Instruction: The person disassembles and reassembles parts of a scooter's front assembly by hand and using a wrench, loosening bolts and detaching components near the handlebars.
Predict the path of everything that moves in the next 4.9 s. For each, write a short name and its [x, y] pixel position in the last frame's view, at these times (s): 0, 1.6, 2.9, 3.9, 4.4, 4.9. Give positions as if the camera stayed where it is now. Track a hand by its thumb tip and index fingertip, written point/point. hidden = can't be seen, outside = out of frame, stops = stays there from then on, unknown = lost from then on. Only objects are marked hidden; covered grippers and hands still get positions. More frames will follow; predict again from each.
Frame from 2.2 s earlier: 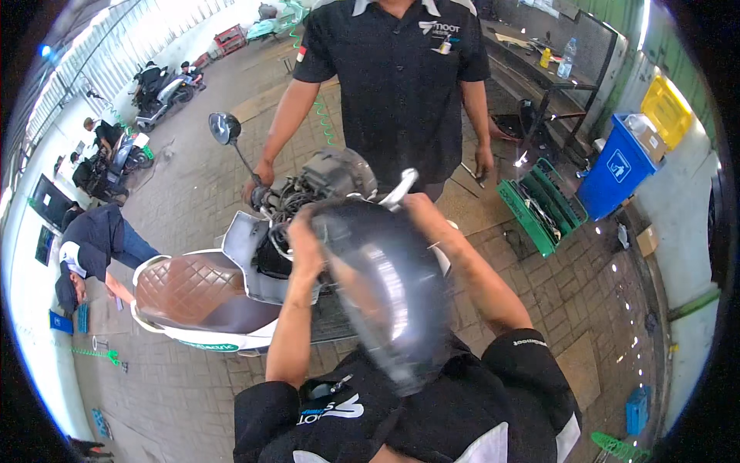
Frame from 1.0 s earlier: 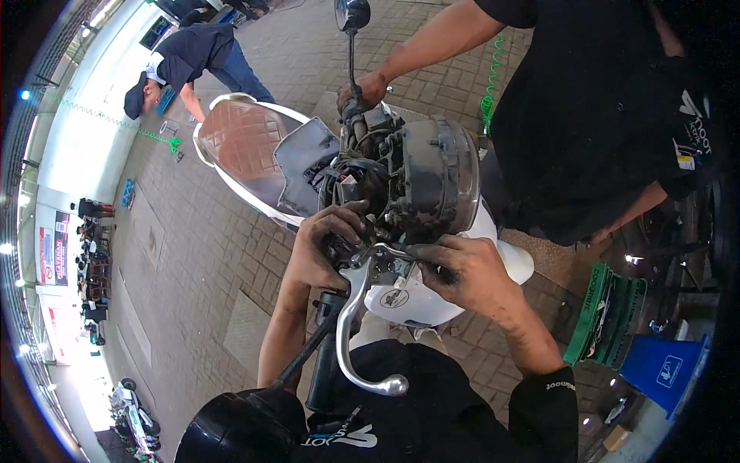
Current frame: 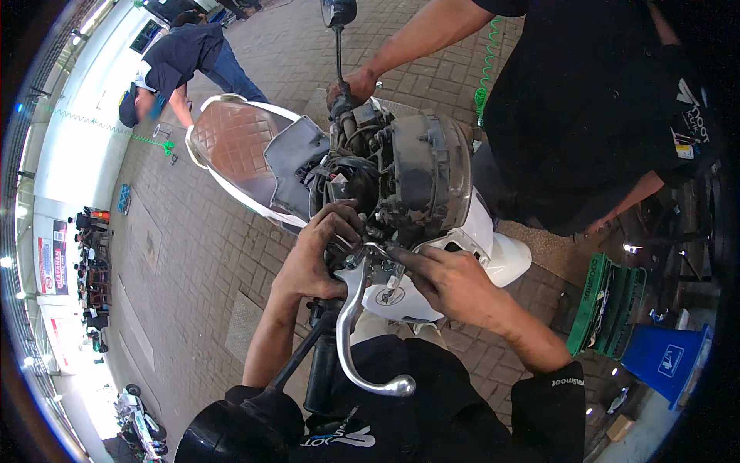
silver combination wrench: [384, 251] [393, 231] [358, 228] [362, 225] [364, 221] [356, 223]
silver brake lever with master cylinder: [349, 303] [320, 289] [329, 275] [328, 277] [328, 277] [316, 278]
left hand: [349, 281]/[353, 236] [340, 235]/[341, 224] [355, 245]/[333, 202] [357, 254]/[332, 200] [356, 253]/[334, 201] [341, 235]/[323, 200]
right hand: [418, 276]/[398, 248] [416, 257]/[412, 228] [372, 249]/[359, 222] stops

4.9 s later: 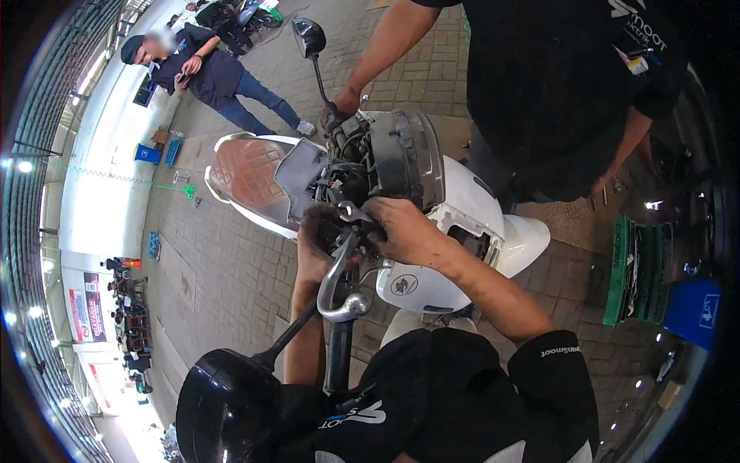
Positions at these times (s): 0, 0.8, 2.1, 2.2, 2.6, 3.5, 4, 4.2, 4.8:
silver combination wrench: [357, 214] [353, 213] [351, 220] [345, 216] [341, 219] [362, 200] [503, 179] [523, 158] [570, 168]
silver brake lever with master cylinder: [334, 272] [332, 264] [331, 262] [323, 266] [323, 265] [327, 261] [332, 252] [352, 240] [370, 222]
small brass-tipped bolt: hidden hidden hidden hidden hidden hidden [471, 166] [500, 140] [561, 121]
left hand: [351, 231]/[332, 203] [342, 226]/[331, 205] [338, 234]/[330, 212] [324, 227]/[323, 211] [339, 224]/[323, 196] [339, 230]/[330, 199] [339, 243]/[324, 205] [354, 235]/[340, 195] [369, 222]/[355, 178]
right hand: [375, 234]/[359, 212] [370, 238]/[354, 213] [370, 238]/[354, 212] [366, 238]/[350, 212] [366, 234]/[351, 213] [379, 218]/[380, 197] [467, 176]/[462, 165] [506, 147]/[499, 137] [577, 138]/[563, 131]

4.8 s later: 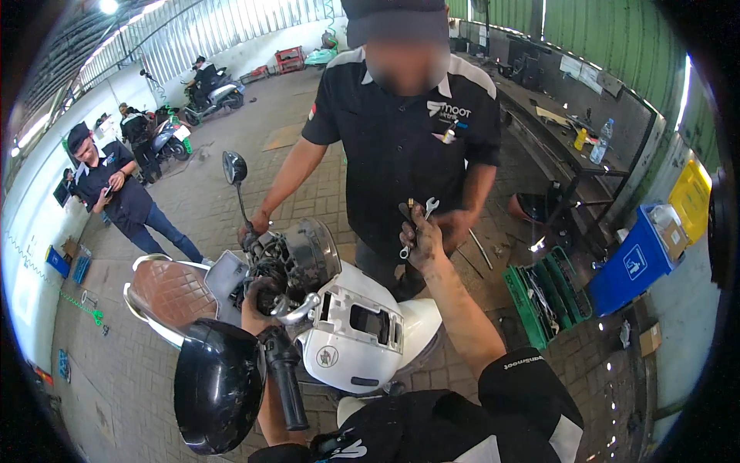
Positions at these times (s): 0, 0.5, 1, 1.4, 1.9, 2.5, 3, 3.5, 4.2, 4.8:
silver combination wrench: [420, 226] [430, 244] [438, 253] [401, 346] [368, 411] [311, 343] [310, 348] [305, 355] [345, 428] [400, 342]
silver brake lever with master cylinder: [287, 315] [285, 313] [294, 311] [267, 313] hidden hidden hidden hidden [369, 260] [265, 312]
small brass-tipped bolt: [410, 204] [425, 214] [416, 213] stops
small dark metal fitting: hidden hidden hidden hidden [325, 376] [314, 360] [306, 349] [315, 371] [343, 426] [393, 334]
left hand: [286, 314]/[270, 281] [284, 313]/[268, 277] [283, 319]/[267, 286] [252, 314]/[247, 302] outside outside outside outside [251, 442]/[254, 441] [246, 331]/[236, 312]
right hand: [417, 205]/[409, 206] [432, 216]/[424, 218] [425, 246]/[423, 246] [445, 379]/[448, 380] [367, 416]/[373, 409] [306, 347]/[314, 347] [305, 356]/[317, 354] [302, 359]/[308, 355] [344, 430]/[348, 424] [384, 343]/[388, 333]

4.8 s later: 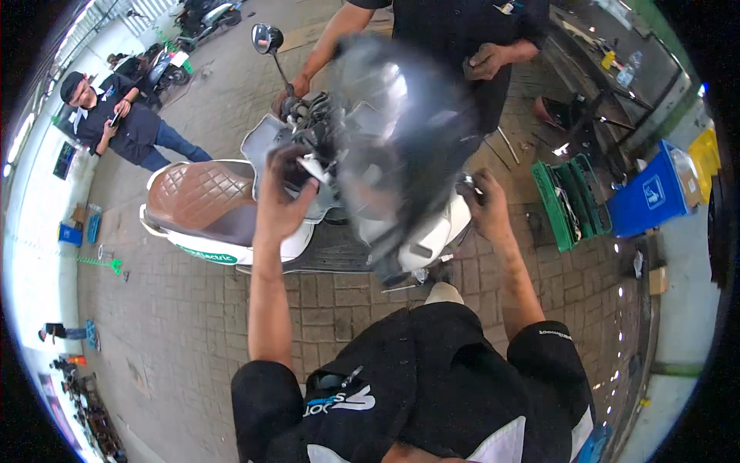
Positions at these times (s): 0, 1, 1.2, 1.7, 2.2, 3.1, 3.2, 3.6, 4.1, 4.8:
silver combination wrench: [475, 190] [360, 150] [342, 156] [332, 146] [321, 144] [324, 147] [324, 148] [327, 149] [338, 146] [327, 144]
silver brake lever with master cylinder: [317, 171] [318, 158] [317, 165] [319, 184] [319, 176] [315, 184] [315, 183] [319, 170] [337, 204] [309, 178]
left hand: [303, 185]/[292, 162] [340, 131]/[314, 131] [340, 145]/[316, 148] [342, 157]/[319, 157] [354, 169]/[327, 167] [352, 172]/[321, 170] [351, 173]/[321, 170] [355, 168]/[323, 164] [353, 156]/[323, 154] [339, 160]/[311, 162]
right hand: [460, 191]/[461, 181] [369, 144]/[354, 140] [357, 147]/[345, 147] [356, 147]/[344, 150] [353, 153]/[339, 154] [348, 146]/[339, 145] [348, 147]/[340, 149] [350, 145]/[338, 149] [351, 147]/[339, 137] [337, 136]/[328, 137]

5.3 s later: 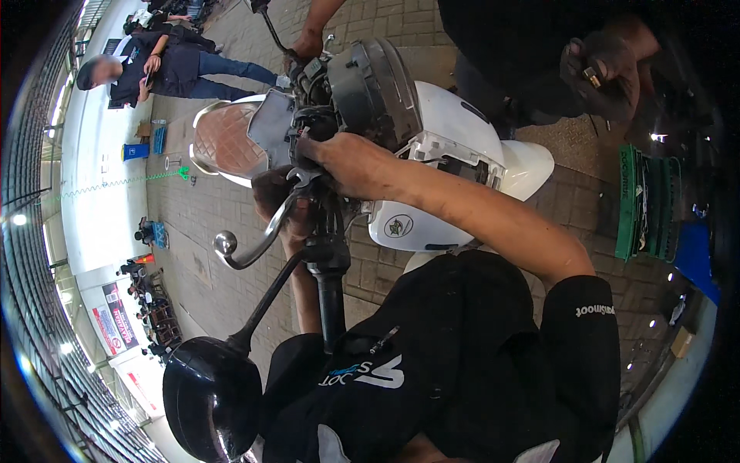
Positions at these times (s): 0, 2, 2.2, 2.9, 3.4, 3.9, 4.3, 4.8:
silver brake lever with master cylinder: [275, 223] [281, 225] [276, 226] [278, 224] [279, 220] [272, 225] [280, 218] [300, 226]
left hand: [307, 211]/[286, 202] [302, 210]/[286, 198] [307, 204]/[290, 196] [299, 204]/[283, 194] [296, 208]/[281, 180] [300, 189]/[286, 172] [317, 196]/[297, 174] [325, 206]/[303, 179]
right hand: [325, 174]/[308, 151] [332, 176]/[309, 169] [328, 171]/[306, 162] [326, 169]/[300, 156] [325, 168]/[307, 156] [325, 177]/[319, 178] [326, 174]/[309, 172] [336, 174]/[321, 172]

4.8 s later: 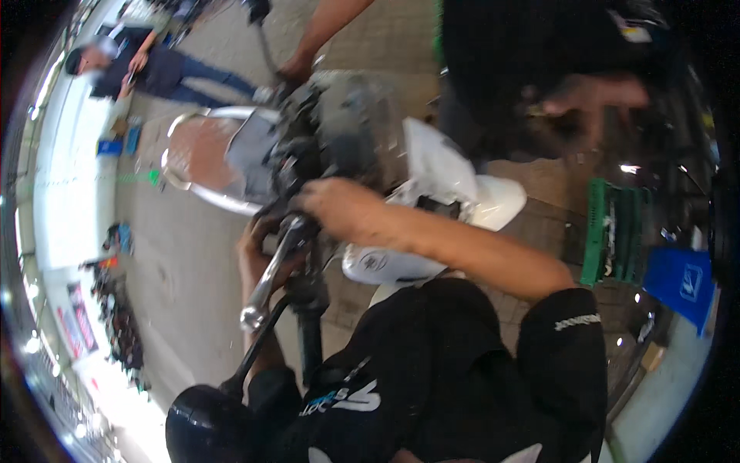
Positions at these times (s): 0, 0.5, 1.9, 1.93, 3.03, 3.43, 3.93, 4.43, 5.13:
silver combination wrench: [296, 220] [282, 220] [290, 221] [291, 220] [289, 215] [359, 183] [319, 177] hidden hidden
silver brake lever with master cylinder: [277, 260] [271, 291] [269, 282] [269, 282] [268, 270] [280, 269] [289, 233] [299, 201] [364, 239]
left hand: [303, 242]/[282, 213] [295, 255]/[270, 226] [299, 247]/[277, 220] [299, 246]/[278, 219] [303, 241]/[284, 213] [309, 243]/[291, 212] [315, 230]/[297, 202] [317, 212]/[298, 180] [331, 256]/[311, 186]
right hand: [316, 212]/[301, 208] [303, 214]/[299, 210] [308, 217]/[305, 214] [307, 216]/[304, 214] [307, 206]/[294, 190] [321, 199]/[314, 204] [304, 193]/[317, 200] [314, 179]/[321, 180] [342, 203]/[382, 204]

